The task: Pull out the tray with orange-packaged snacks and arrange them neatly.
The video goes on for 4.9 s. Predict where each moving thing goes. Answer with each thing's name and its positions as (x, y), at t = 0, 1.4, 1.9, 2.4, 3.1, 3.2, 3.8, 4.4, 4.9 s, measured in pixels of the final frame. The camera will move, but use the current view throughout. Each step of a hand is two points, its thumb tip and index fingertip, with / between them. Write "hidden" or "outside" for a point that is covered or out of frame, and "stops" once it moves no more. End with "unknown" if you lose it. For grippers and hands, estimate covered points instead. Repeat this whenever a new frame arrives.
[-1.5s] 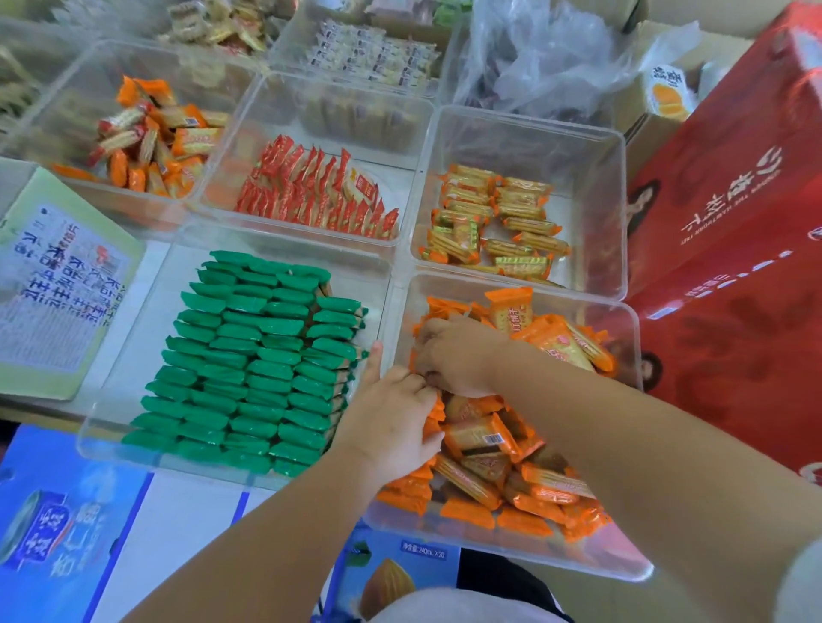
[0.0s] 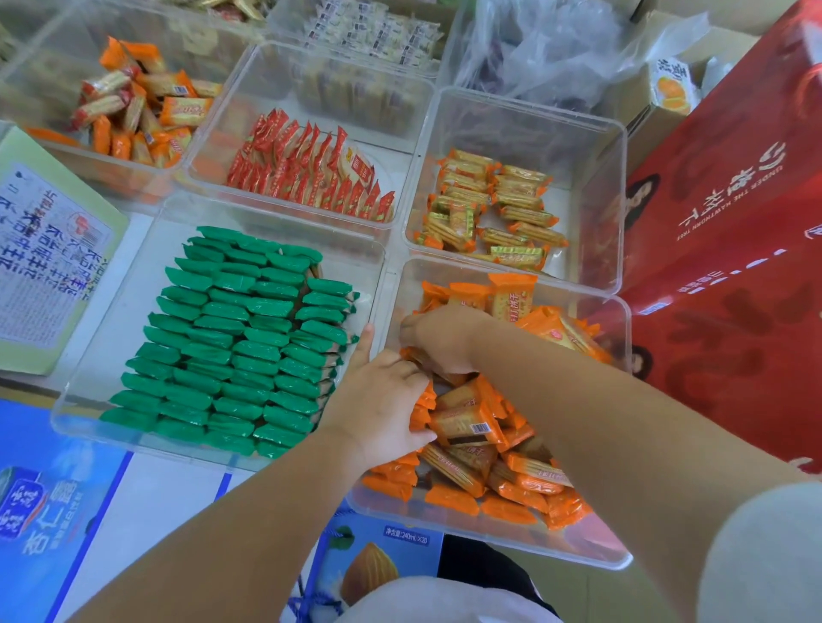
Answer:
orange snack packet: hidden hidden (437, 336) (430, 338) (430, 325) (428, 325) (431, 321) (422, 321) (413, 317)
left hand: (441, 434)/(422, 386) (426, 409)/(420, 381) (409, 390)/(426, 351) (417, 395)/(428, 363) (419, 394)/(427, 357) (417, 393)/(428, 360) (421, 401)/(424, 364) (423, 398)/(425, 339) (422, 403)/(423, 342)
right hand: (429, 355)/(404, 344) (451, 387)/(444, 343) (441, 351)/(452, 315) (431, 351)/(440, 336) (465, 351)/(464, 341) (449, 355)/(461, 335) (435, 334)/(439, 294) (425, 326)/(432, 304) (422, 325)/(406, 296)

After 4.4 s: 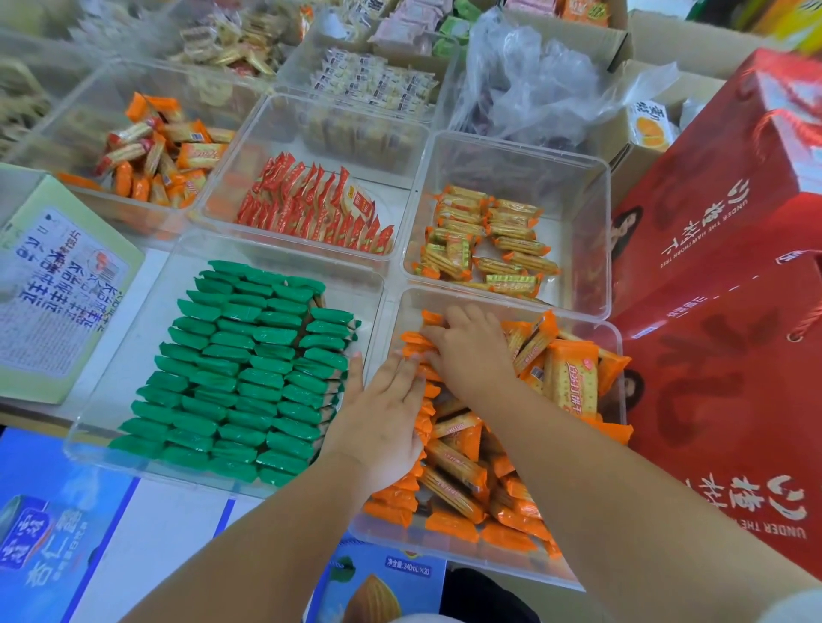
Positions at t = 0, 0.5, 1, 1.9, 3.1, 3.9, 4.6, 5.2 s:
orange snack packet: hidden hidden hidden (488, 335) (450, 330) hidden hidden hidden
left hand: (420, 422)/(422, 364) (420, 427)/(420, 367) (422, 423)/(423, 368) (439, 406)/(425, 340) (441, 413)/(424, 353) (432, 411)/(433, 363) (373, 424)/(375, 367) (371, 428)/(378, 376)
right hand: (422, 351)/(429, 331) (419, 351)/(403, 323) (467, 392)/(469, 351) (500, 324)/(507, 329) (420, 335)/(453, 337) (465, 337)/(431, 344) (427, 329)/(406, 344) (418, 361)/(425, 346)

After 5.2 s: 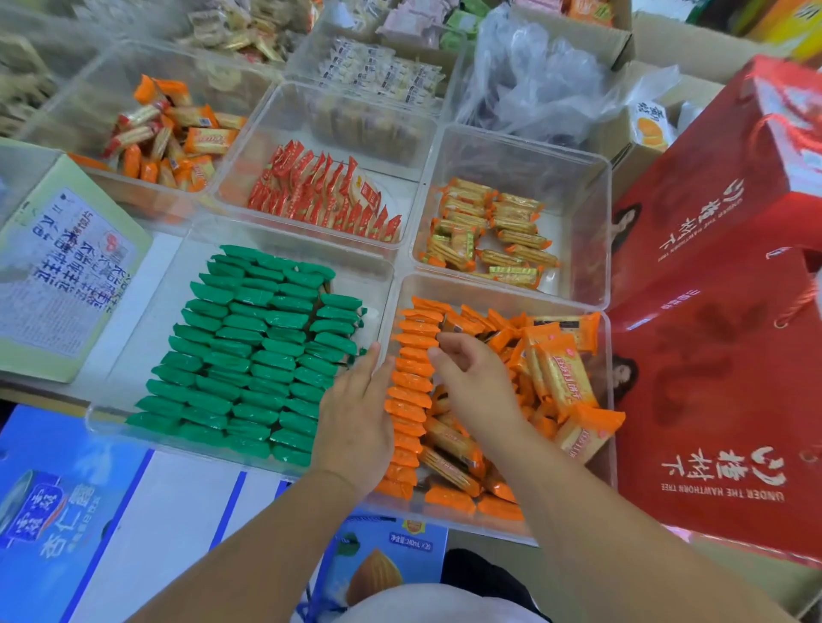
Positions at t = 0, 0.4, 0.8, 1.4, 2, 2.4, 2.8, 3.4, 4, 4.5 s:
orange snack packet: hidden (463, 451) (468, 453) (467, 463) (442, 466) (463, 468) (446, 466) (443, 465) hidden hidden
left hand: (381, 409)/(389, 359) (459, 502)/(452, 480) (464, 545)/(455, 479) (425, 549)/(446, 482) (443, 539)/(444, 459) (451, 542)/(471, 455) (439, 536)/(461, 470) (441, 534)/(457, 462) (440, 542)/(453, 462) (441, 536)/(450, 456)
right hand: (430, 345)/(435, 331) (501, 488)/(496, 469) (467, 498)/(471, 446) (470, 480)/(468, 451) (435, 477)/(431, 442) (491, 451)/(479, 449) (478, 459)/(480, 455) (470, 461)/(472, 435) (466, 443)/(464, 418) (452, 441)/(463, 447)

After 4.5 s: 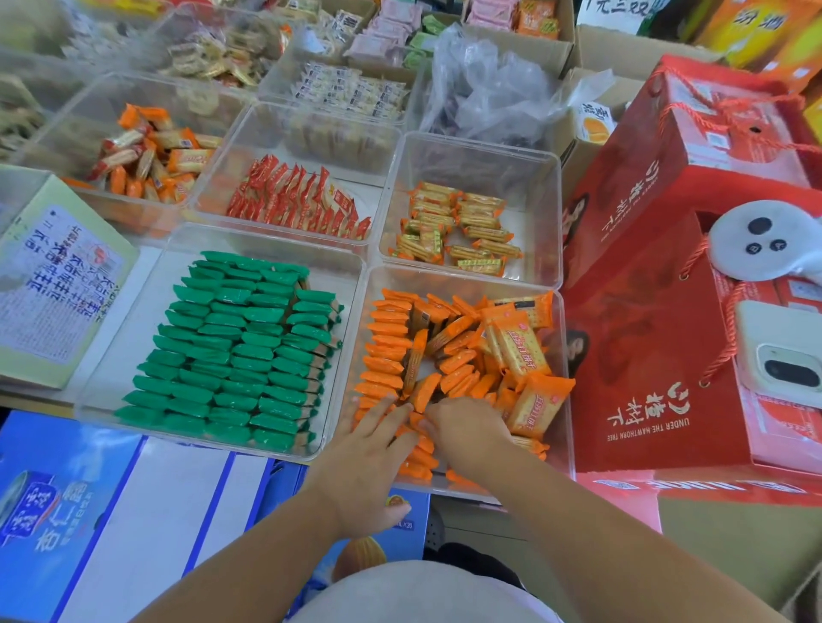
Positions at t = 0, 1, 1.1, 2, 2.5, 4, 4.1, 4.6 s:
orange snack packet: (425, 392) (419, 398) (416, 405) (423, 411) (423, 411) hidden hidden hidden
orange snack packet: (415, 362) (415, 362) (415, 362) (414, 370) (424, 386) (422, 399) (422, 399) hidden
left hand: (412, 503)/(419, 430) (414, 500)/(417, 427) (415, 501)/(416, 430) (421, 490)/(416, 410) (429, 488)/(417, 409) (434, 499)/(419, 403) stops
right hand: (422, 417)/(434, 423) (417, 403)/(418, 395) (417, 408)/(418, 404) (431, 354)/(418, 339) (425, 391)/(426, 375) (460, 391)/(442, 366) (455, 385)/(443, 365) (447, 362)/(455, 347)

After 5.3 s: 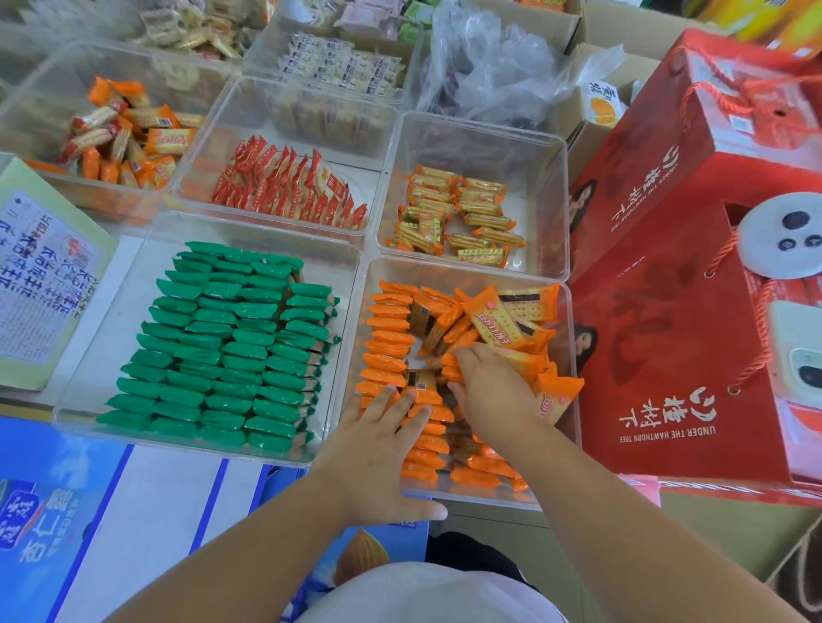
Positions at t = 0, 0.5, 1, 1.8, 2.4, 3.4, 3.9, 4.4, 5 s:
orange snack packet: (443, 361) (459, 355) (420, 368) (417, 366) (424, 367) (420, 353) (427, 351) stops
left hand: (448, 503)/(428, 399) (456, 425)/(436, 374) (421, 427)/(415, 388) (384, 423)/(356, 349) (404, 381)/(411, 343) (400, 389)/(410, 359) (403, 386)/(410, 355) (403, 386)/(417, 344) (403, 388)/(417, 354)
right hand: (449, 377)/(452, 348) (466, 375)/(472, 343) (416, 380)/(423, 348) (405, 390)/(413, 350) (421, 390)/(418, 374) (420, 377)/(439, 349) (422, 386)/(409, 364) (415, 392)/(413, 371) (441, 352)/(426, 344)

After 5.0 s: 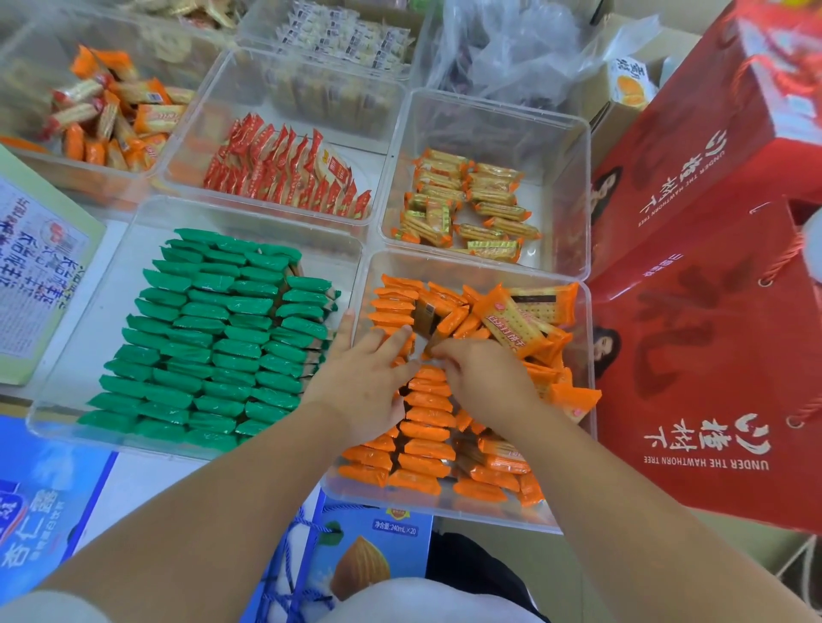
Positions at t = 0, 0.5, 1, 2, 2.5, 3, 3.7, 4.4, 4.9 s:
orange snack packet: hidden hidden hidden (505, 319) (505, 319) (505, 319) (480, 317) (504, 281) (461, 273)
left hand: (406, 393)/(422, 355) (407, 392)/(420, 355) (404, 393)/(416, 359) (406, 392)/(420, 357) (406, 391)/(420, 356) (404, 393)/(419, 351) (417, 402)/(427, 338) (461, 354)/(437, 290) (450, 362)/(436, 295)
right hand: (448, 354)/(432, 344) (464, 362)/(433, 310) (460, 364)/(431, 321) (423, 337)/(448, 318) (424, 349)/(459, 303) (422, 341)/(462, 299) (469, 337)/(483, 326) (505, 305)/(506, 302) (456, 299)/(446, 278)

